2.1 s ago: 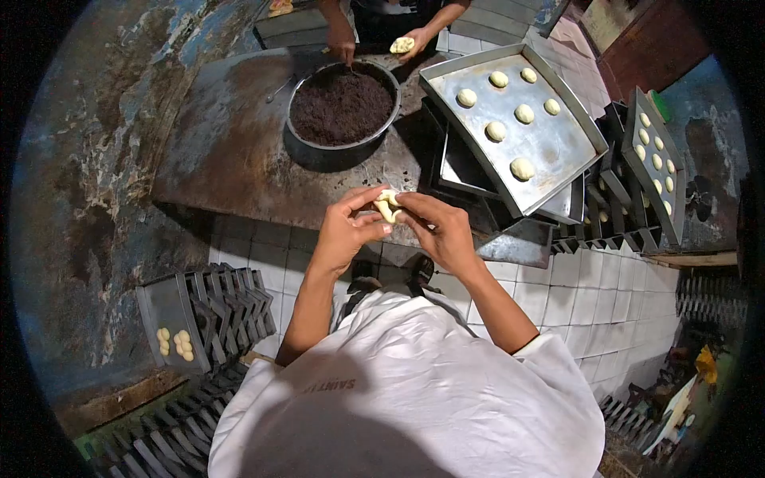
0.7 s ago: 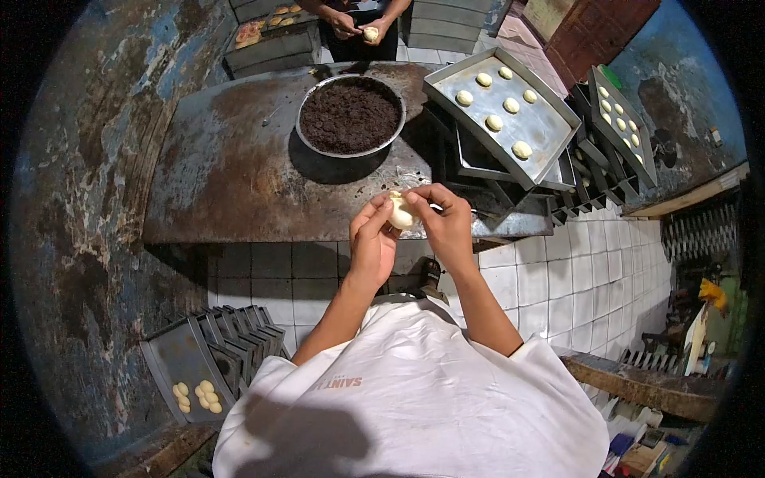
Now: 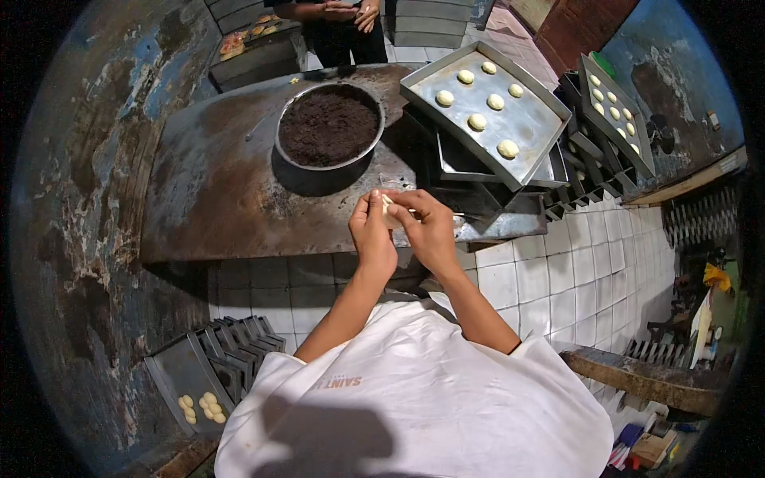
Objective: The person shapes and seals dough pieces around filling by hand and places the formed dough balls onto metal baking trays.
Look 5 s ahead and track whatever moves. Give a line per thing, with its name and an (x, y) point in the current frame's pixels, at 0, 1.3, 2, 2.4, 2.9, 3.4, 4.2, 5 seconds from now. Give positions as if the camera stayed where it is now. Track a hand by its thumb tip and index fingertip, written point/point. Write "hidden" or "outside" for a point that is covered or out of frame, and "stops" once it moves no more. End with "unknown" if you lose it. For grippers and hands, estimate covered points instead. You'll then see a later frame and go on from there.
pale dough ball: (387, 208) hidden (630, 104) stops
pale dough ball: hidden hidden hidden hidden (509, 154) (536, 153) (376, 184) (282, 187)
metal spoon: (455, 214) hidden hidden hidden hidden hidden hidden (314, 157)
left hand: (375, 192)/(387, 191) (371, 219)/(371, 214) (369, 202)/(370, 198) (415, 184)/(416, 183) (443, 145)/(443, 145) (502, 151)/(499, 152) (356, 185)/(366, 177) (266, 187)/(275, 184)
right hand: (393, 213)/(393, 196) (508, 112)/(514, 103) (539, 129)/(537, 130) (568, 233)/(568, 233) (525, 156)/(526, 149) (539, 151)/(534, 154) (471, 221)/(466, 209) (326, 154)/(334, 153)

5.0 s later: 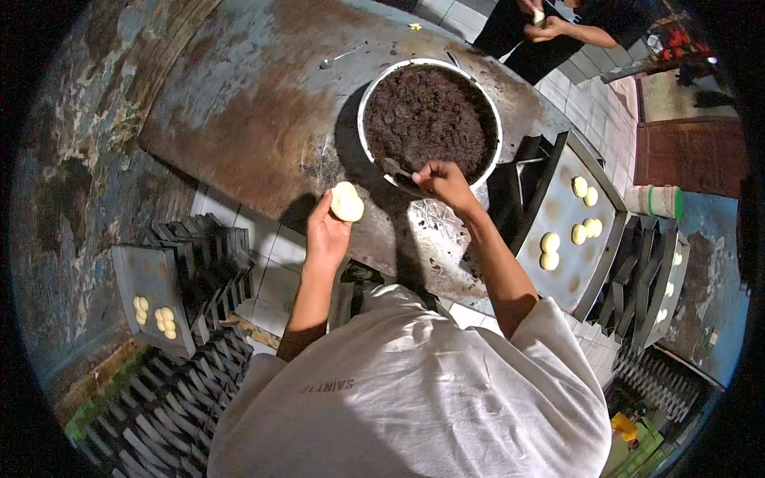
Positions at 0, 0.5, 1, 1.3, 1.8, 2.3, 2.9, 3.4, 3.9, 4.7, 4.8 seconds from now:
pale dough ball: (347, 202) (478, 259) (502, 308) (505, 313) (495, 332) (458, 313) (431, 305) (444, 301) hidden hidden hidden
metal spoon: (400, 172) (456, 262) hidden hidden hidden hidden hidden (487, 294) stops
left hand: (326, 192)/(338, 186) (472, 244)/(486, 240) (512, 304)/(516, 293) (503, 338)/(517, 305) (506, 370)/(526, 351) (470, 349)/(480, 343) (428, 340)/(444, 332) (456, 321)/(465, 325) (558, 342)/(553, 343) (471, 319)/(472, 313) (473, 325)/(473, 317)
right hand: (416, 179)/(424, 180) (479, 292)/(480, 293) (527, 319)/(520, 302) (520, 339)/(533, 326) (518, 358)/(526, 351) (466, 361)/(480, 352) (435, 360)/(448, 349) (458, 347)/(469, 336) (547, 347)/(550, 327) (581, 267)/(596, 256) (579, 266)/(596, 255)

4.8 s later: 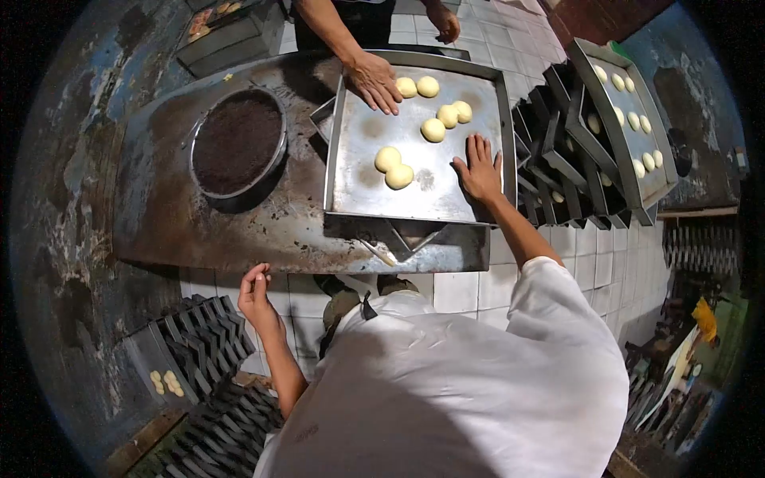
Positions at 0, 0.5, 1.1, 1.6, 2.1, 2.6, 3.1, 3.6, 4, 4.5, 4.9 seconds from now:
pale dough ball: (433, 130) (429, 141) (317, 232) (209, 232) (186, 228) (248, 214) (308, 248) (311, 250) (249, 264) (196, 269) (193, 292)
metal spoon: (378, 252) (378, 252) hidden hidden (237, 184) (283, 223) (338, 251) hidden hidden hidden hidden
left hand: (259, 273)/(263, 267) (306, 227)/(309, 220) (293, 224)/(313, 216) (199, 236)/(206, 222) (167, 228)/(180, 220) (224, 204)/(239, 196) (266, 230)/(302, 226) (312, 268)/(307, 236) (228, 266)/(234, 251) (183, 266)/(186, 251) (178, 291)/(186, 275)
right hand: (456, 161)/(474, 136) (432, 139)/(431, 136) (328, 215)/(319, 231) (318, 235)/(319, 232) (226, 185)/(236, 176) (283, 234)/(287, 233) (330, 241)/(333, 234) (330, 268)/(319, 242) (266, 276)/(258, 264) (204, 283)/(194, 266) (195, 291)/(199, 284)

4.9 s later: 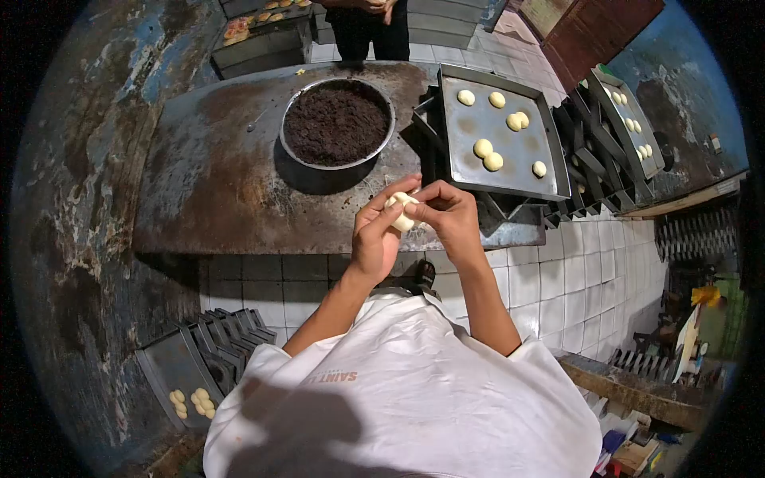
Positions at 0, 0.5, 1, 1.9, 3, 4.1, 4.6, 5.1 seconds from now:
pale dough ball: (402, 212) (412, 218) (458, 199) (498, 130) stops
pale dough ball: (493, 161) (493, 161) (493, 161) (493, 161) (508, 174) (318, 216) (327, 201) (417, 185)
metal spoon: hidden hidden hidden hidden hidden (353, 155) (343, 149) (455, 205)
left hand: (398, 202)/(412, 185) (409, 200)/(425, 201) (462, 166)/(476, 182) (419, 233)/(417, 228) (530, 162)/(525, 159) (285, 193)/(298, 192) (295, 180)/(303, 175) (407, 158)/(423, 155)
right hand: (409, 208)/(410, 203) (423, 212)/(430, 196) (479, 204)/(479, 194) (506, 125)/(504, 116) (557, 148)/(538, 152) (362, 149)/(354, 141) (362, 147)/(364, 148) (468, 205)/(470, 207)

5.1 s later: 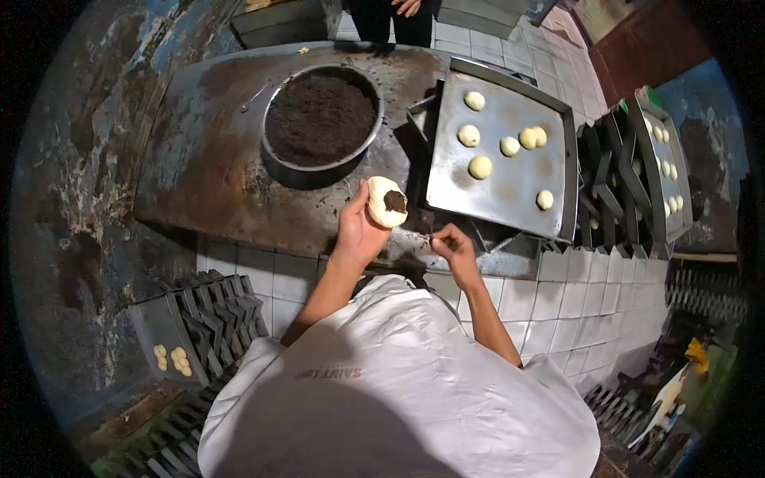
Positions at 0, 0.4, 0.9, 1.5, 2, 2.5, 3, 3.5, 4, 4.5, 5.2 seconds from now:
pale dough ball: (386, 202) (411, 234) (424, 239) (346, 235) (315, 247) (299, 264) (336, 244) (428, 239) (494, 256) (505, 197) (505, 197)
pale dough ball: (479, 167) (479, 167) (479, 167) (479, 167) (479, 167) (479, 167) (479, 167) (479, 167) (479, 167) (479, 167) (481, 186)
metal spoon: (418, 235) (449, 253) hidden hidden (511, 264) stops
left hand: (359, 183)/(381, 180) (392, 219)/(420, 215) (413, 232)/(424, 224) (324, 240)/(322, 218) (285, 251)/(298, 238) (255, 262)/(274, 251) (306, 239)/(323, 231) (426, 217)/(434, 230) (493, 249)/(499, 235) (315, 297)/(320, 292) (457, 208)/(454, 203)
right hand: (433, 239)/(435, 242) (451, 257)/(450, 260) (439, 260)/(432, 229) (351, 275)/(352, 251) (297, 274)/(304, 251) (282, 264)/(289, 261) (333, 249)/(337, 240) (431, 257)/(436, 238) (504, 268)/(494, 255) (502, 172)/(505, 154) (496, 181)/(487, 184)

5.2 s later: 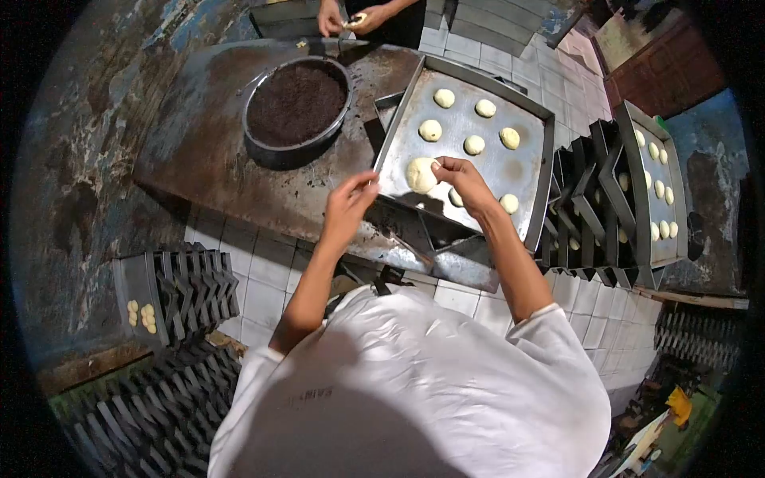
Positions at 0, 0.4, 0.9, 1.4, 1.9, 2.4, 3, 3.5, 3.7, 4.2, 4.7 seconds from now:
pale dough ball: (422, 174) (388, 205) (292, 197) (237, 177) (243, 164) (314, 178) (360, 225) (297, 213) (275, 219) (242, 216) (245, 208)
metal spoon: (403, 246) (403, 246) (291, 164) (236, 124) (218, 124) (360, 221) hidden hidden hidden hidden hidden
left hand: (375, 186)/(378, 182) (380, 192)/(383, 192) (268, 181)/(286, 179) (218, 162)/(230, 164) (226, 154)/(234, 150) (283, 152)/(309, 155) (341, 240)/(354, 214) (276, 203)/(287, 195) (245, 212)/(264, 204) (217, 198)/(238, 200) (230, 200)/(242, 194)
right hand: (433, 167)/(426, 171) (399, 191)/(394, 194) (407, 249)/(409, 235) (277, 130)/(280, 124) (263, 141)/(266, 142) (379, 234)/(379, 238) (367, 249)/(367, 207) (304, 234)/(304, 213) (274, 215)/(284, 202) (241, 218)/(243, 203) (242, 224)/(239, 205)

